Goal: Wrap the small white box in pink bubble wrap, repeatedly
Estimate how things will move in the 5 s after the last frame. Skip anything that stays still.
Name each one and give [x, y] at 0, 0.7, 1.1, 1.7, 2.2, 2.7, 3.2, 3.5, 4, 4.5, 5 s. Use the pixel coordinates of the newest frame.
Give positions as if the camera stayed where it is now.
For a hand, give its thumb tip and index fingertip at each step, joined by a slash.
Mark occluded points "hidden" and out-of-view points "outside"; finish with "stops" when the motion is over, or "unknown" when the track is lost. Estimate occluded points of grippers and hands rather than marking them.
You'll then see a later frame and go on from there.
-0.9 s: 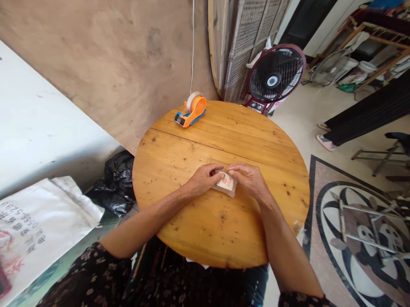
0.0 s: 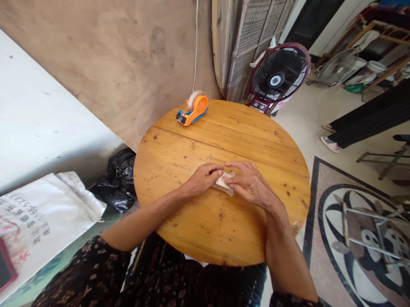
pink bubble wrap sheet: [224, 184] [224, 181] [225, 179] stops
left hand: [223, 172]/[225, 170] [219, 190]/[222, 162] [224, 186]/[226, 164] [224, 184]/[231, 172] [224, 188]/[227, 163] [223, 185]/[230, 169] [224, 187]/[230, 169] [220, 188]/[224, 161] [221, 182]/[227, 164] [222, 185]/[228, 172] [221, 186]/[222, 156]
right hand: [232, 182]/[225, 184] [230, 195]/[231, 167] [230, 187]/[227, 170] [230, 184]/[228, 172] [231, 188]/[231, 167] [228, 189]/[228, 170] [229, 186]/[228, 173] [229, 193]/[232, 167] [229, 183]/[230, 174] [229, 187]/[230, 170] [232, 191]/[235, 174]

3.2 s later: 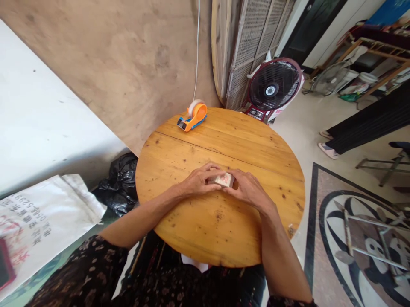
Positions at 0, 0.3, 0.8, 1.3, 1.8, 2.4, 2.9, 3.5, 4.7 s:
left hand: [221, 188]/[226, 171] [217, 190]/[220, 165] [218, 184]/[223, 167] [219, 186]/[225, 175] [218, 188]/[219, 160] [217, 186]/[220, 162] [216, 182]/[222, 173] [215, 184]/[221, 166] [192, 172]/[199, 164]
right hand: [225, 188]/[224, 175] [226, 194]/[229, 170] [225, 185]/[226, 176] [226, 189]/[227, 173] [228, 192]/[232, 177] [231, 192]/[233, 182] [232, 188]/[232, 182] [230, 190]/[232, 182] [261, 244]/[251, 239]

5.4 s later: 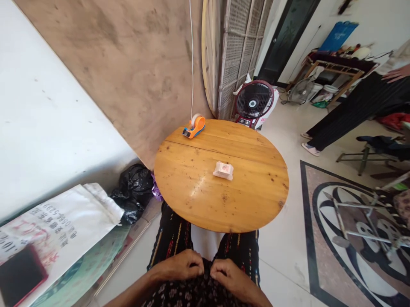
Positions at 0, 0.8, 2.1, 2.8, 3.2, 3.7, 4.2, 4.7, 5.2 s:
left hand: [202, 273]/[200, 280] [208, 257]/[203, 269] [184, 237]/[187, 239] [213, 165]/[213, 158] [223, 164]/[221, 159] [216, 167]/[215, 160] [217, 172]/[220, 162] [221, 173]/[222, 159] [221, 174]/[222, 159]
right hand: [212, 274]/[212, 285] [214, 269]/[221, 287] [216, 263]/[210, 264] [238, 177]/[242, 167] [224, 173]/[232, 164] [236, 177]/[239, 167] [234, 175]/[232, 168] [227, 175]/[229, 160] [225, 179]/[230, 161]

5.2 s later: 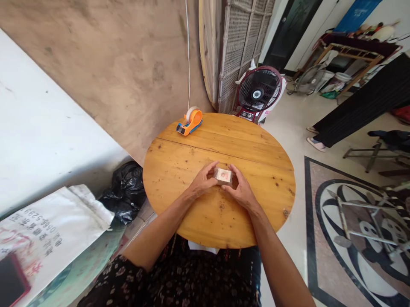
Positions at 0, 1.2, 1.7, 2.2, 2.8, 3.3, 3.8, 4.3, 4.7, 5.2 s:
left hand: [217, 181]/[219, 162] [218, 185]/[218, 160] [219, 185]/[221, 164] [217, 185]/[220, 163] [209, 187]/[217, 175] [203, 175]/[211, 170] [202, 167]/[205, 164] [210, 172]/[211, 169] [216, 178]/[216, 167] [220, 186]/[218, 164]
right hand: [223, 186]/[229, 164] [221, 186]/[227, 166] [221, 186]/[225, 168] [235, 180]/[237, 166] [237, 180]/[236, 180] [244, 173]/[244, 178] [226, 180]/[225, 175] [224, 173]/[222, 176] [225, 167]/[223, 169] [226, 157]/[226, 162]

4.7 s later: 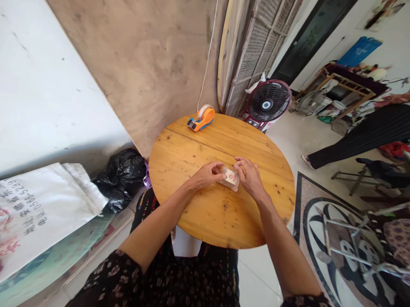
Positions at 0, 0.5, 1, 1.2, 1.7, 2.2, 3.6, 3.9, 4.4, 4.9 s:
small white box: [230, 177] [230, 180] [229, 185] [229, 188] [229, 186] [230, 184] [229, 187] stops
pink bubble wrap sheet: [230, 179] [231, 176] [232, 176] [233, 175] [233, 175] [231, 177] [234, 183] [232, 177] [230, 181] [226, 190]
left hand: [226, 177]/[225, 166] [229, 184]/[228, 163] unknown
right hand: [237, 167]/[234, 169] [240, 157]/[239, 162] [247, 147]/[245, 150] [246, 143]/[244, 146] [252, 138]/[249, 140] [237, 174]/[227, 167] [253, 190]/[250, 189] [252, 193]/[245, 183] [243, 189]/[236, 175] [244, 190]/[238, 179]

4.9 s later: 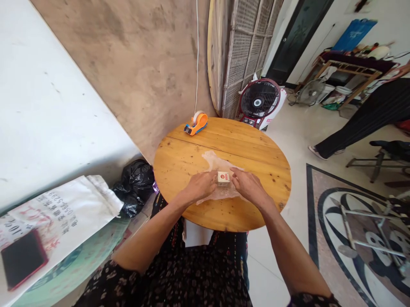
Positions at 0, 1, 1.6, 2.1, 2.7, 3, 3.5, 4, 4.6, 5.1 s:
small white box: [223, 178] [245, 170] [265, 171] stops
left hand: [214, 183]/[218, 174] [217, 194]/[227, 168] [217, 194]/[223, 179] [216, 192]/[224, 170] [217, 184]/[218, 172] [225, 176]/[229, 170] [218, 171]/[218, 162] [225, 178]/[227, 166] [223, 180]/[224, 164] [227, 180]/[229, 168]
right hand: [233, 178]/[229, 170] [243, 173]/[247, 169] [261, 176]/[259, 173] [224, 183]/[221, 178] [230, 170]/[231, 166] [231, 167]/[230, 166] [232, 167]/[232, 161] [234, 166]/[234, 161] [227, 169]/[228, 161] [232, 166]/[232, 160]

